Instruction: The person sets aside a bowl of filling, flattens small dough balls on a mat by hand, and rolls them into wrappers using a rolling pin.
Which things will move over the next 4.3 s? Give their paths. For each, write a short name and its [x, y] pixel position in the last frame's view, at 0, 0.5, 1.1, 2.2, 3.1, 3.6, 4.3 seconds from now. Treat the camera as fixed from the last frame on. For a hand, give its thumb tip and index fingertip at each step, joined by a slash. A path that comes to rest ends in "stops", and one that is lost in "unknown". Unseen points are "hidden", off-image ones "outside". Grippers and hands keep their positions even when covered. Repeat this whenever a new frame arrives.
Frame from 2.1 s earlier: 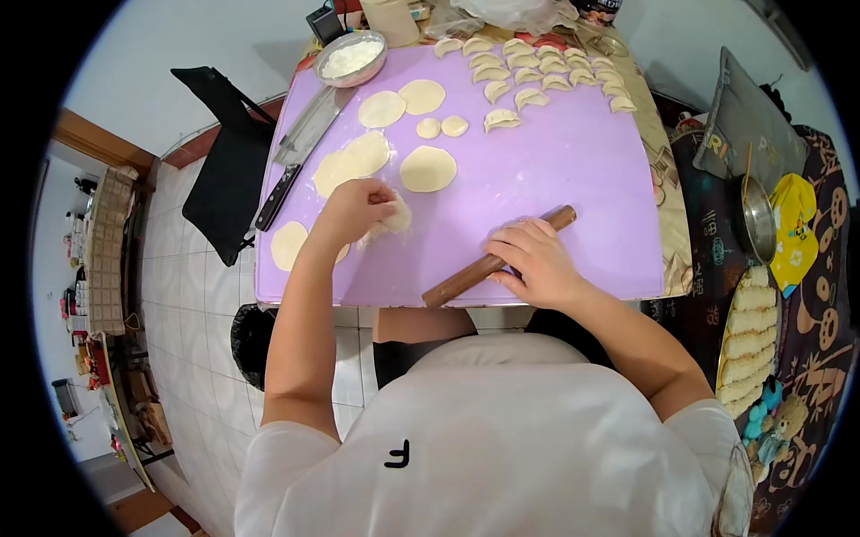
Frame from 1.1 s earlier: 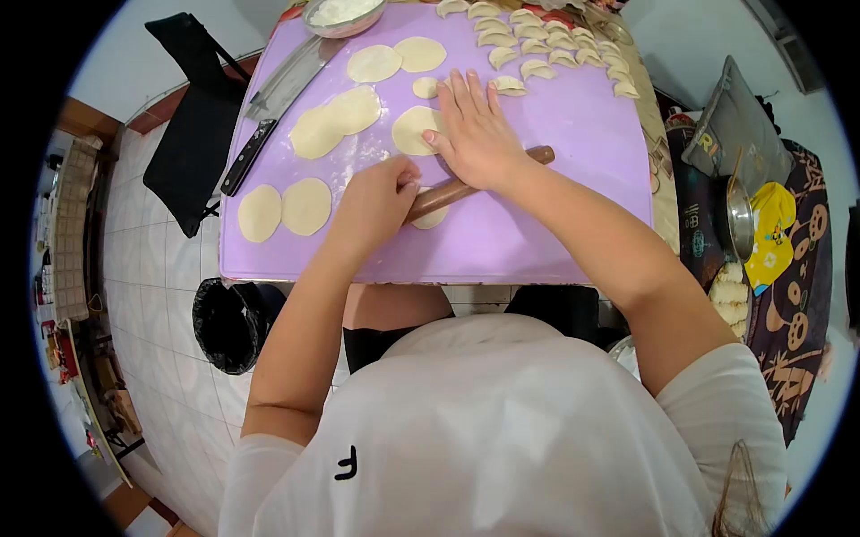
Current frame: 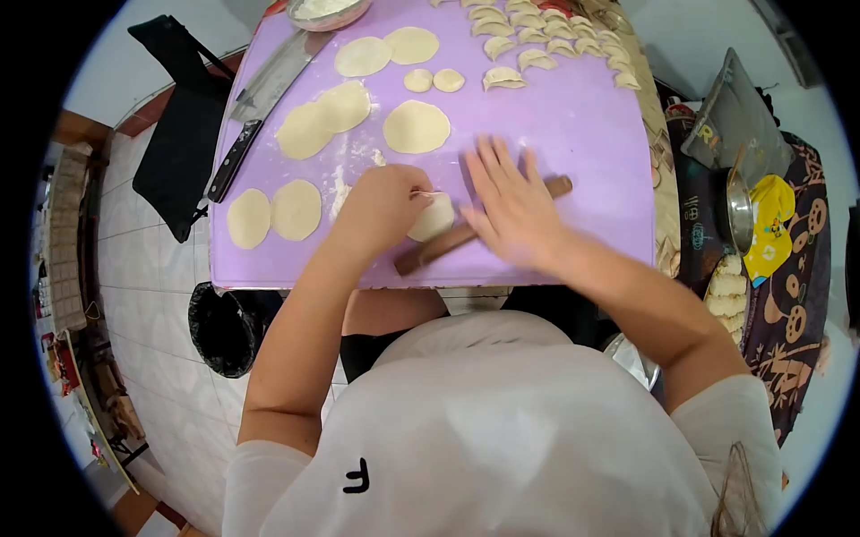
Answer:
wooden rolling pin: [484, 226] [487, 231] hidden [472, 181] [473, 187] [490, 238] [495, 233]
dough piece: [431, 216] [426, 210] [424, 208] [418, 205] [423, 200] [429, 185] [455, 51]
left hand: [429, 199]/[422, 192] [415, 196]/[410, 188] [411, 199]/[406, 192] [416, 190]/[413, 178] [407, 190]/[409, 178] [430, 163]/[434, 163] [441, 86]/[431, 73]
right hand: [464, 207]/[473, 149] [476, 220]/[479, 164] unknown

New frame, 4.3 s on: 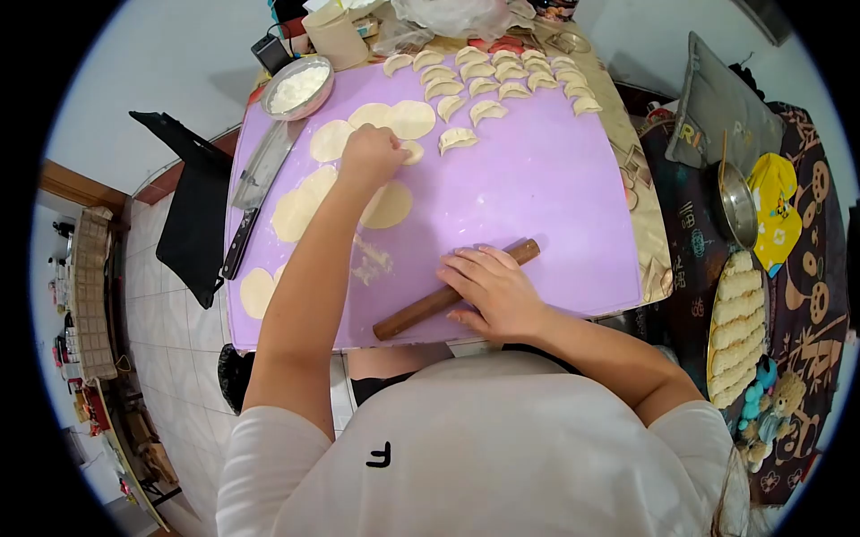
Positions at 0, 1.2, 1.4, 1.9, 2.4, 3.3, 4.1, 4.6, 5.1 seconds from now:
wooden rolling pin: [457, 290] [459, 303] [460, 306] [460, 305] [463, 282] [462, 291] [483, 286] [477, 285] [473, 282]
dough piece: [410, 152] hidden hidden [385, 271] [423, 276] [419, 279] [434, 267] stops
left hand: [401, 157]/[392, 146] [451, 279]/[449, 229] [450, 267]/[442, 218] [378, 276]/[366, 260] [409, 276]/[402, 270] [403, 270]/[395, 266] [419, 265]/[413, 259] [417, 265]/[414, 259] [412, 262]/[410, 259]
right hand: [453, 315]/[445, 273] [462, 313]/[455, 297] [462, 316]/[455, 300] [462, 318]/[456, 302] [431, 263]/[440, 209] [459, 268]/[453, 224] [468, 276]/[472, 244] [458, 278]/[464, 222] [453, 274]/[460, 215]

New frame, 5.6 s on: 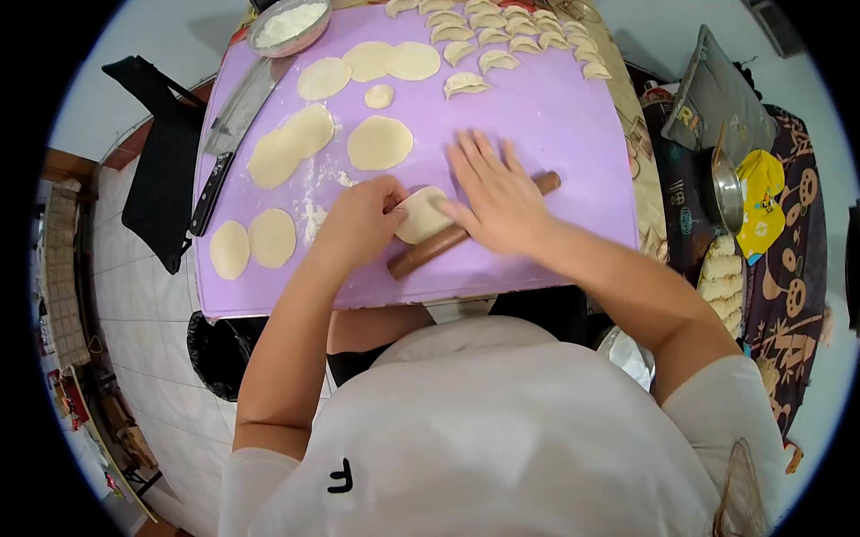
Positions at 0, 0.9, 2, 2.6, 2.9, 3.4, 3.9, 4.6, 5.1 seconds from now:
wooden rolling pin: [474, 226] [479, 235] [468, 198] [463, 186] [487, 244] [497, 252] stops
dough piece: [423, 215] [425, 223] [418, 202] [414, 210] [412, 225] [432, 205] [519, 103] stops
dough piece: [379, 97] [379, 97] [379, 97] [379, 97] [379, 97] [379, 97] [379, 97] [371, 209] [379, 214]
left hand: [404, 208]/[401, 202] [407, 206]/[405, 204] [410, 209]/[403, 202] [413, 198]/[407, 193] [396, 210]/[392, 204] [442, 184]/[440, 182] [374, 83]/[367, 81] [352, 205]/[356, 192] [444, 190]/[434, 139]
right hand: [446, 206]/[460, 145] [460, 235]/[473, 168] [423, 162]/[444, 102] [415, 142]/[437, 79] [469, 253]/[484, 180] [486, 270]/[498, 209] [488, 275]/[486, 243] stops

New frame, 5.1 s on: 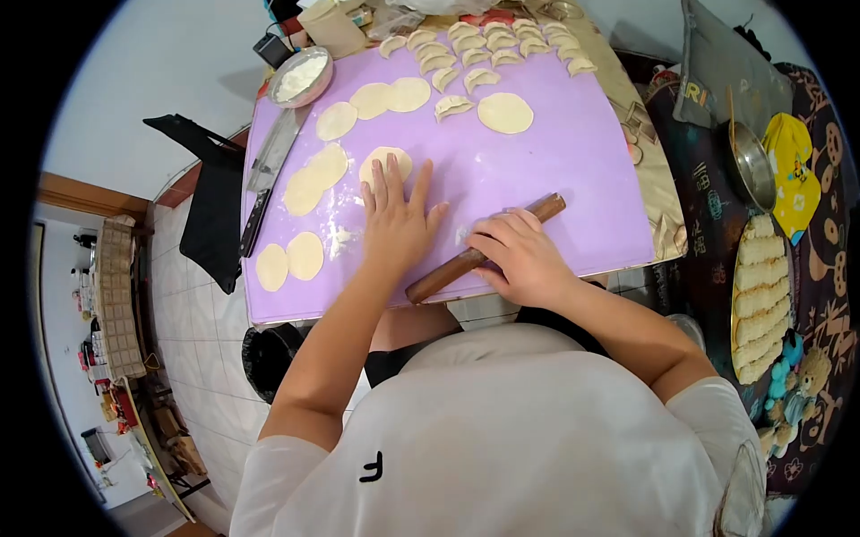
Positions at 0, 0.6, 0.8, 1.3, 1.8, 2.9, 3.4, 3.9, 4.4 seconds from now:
wooden rolling pin: [486, 248] [490, 252] [489, 255] [489, 255] [490, 251] hidden [481, 242] [492, 253] [497, 198]
dough piece: [386, 229] [393, 234] [395, 234] [419, 230] [420, 247] [430, 239] [427, 236] [377, 218] [458, 221]
left hand: [441, 202]/[425, 159] [344, 184]/[355, 174] [385, 229]/[377, 218] [407, 248]/[423, 233] [418, 235]/[405, 228] [420, 228]/[417, 226] [413, 227]/[410, 225] [373, 212]/[374, 210] [454, 215]/[448, 210]
right hand: [484, 271]/[474, 242] [488, 276]/[478, 248] [487, 275]/[477, 246] [487, 275]/[478, 249] [472, 256]/[475, 228] unknown

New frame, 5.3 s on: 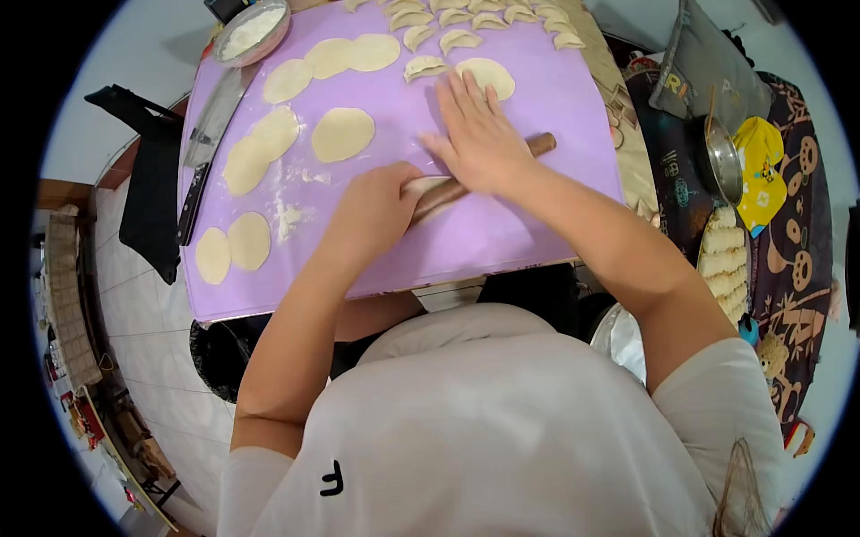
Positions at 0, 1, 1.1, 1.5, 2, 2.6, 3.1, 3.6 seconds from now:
wooden rolling pin: [478, 176] [473, 160] [471, 180] [471, 171] [467, 225] [394, 179] [395, 178] [400, 189]
dough piece: [427, 196] [420, 191] [424, 201] [419, 198] [329, 211] [358, 207] [352, 207] [356, 213]
left hand: [417, 194]/[412, 189] [407, 181]/[405, 172] [411, 181]/[409, 176] [402, 188]/[398, 185] [308, 200]/[311, 191] [344, 193]/[343, 192] [341, 192]/[339, 189] [336, 208]/[334, 198]
right hand: [424, 138]/[443, 84] [415, 111]/[441, 57] [425, 136]/[451, 77] [420, 127]/[444, 70] [464, 244]/[469, 212] [339, 160]/[354, 94] [339, 149]/[353, 87] [353, 173]/[363, 105]

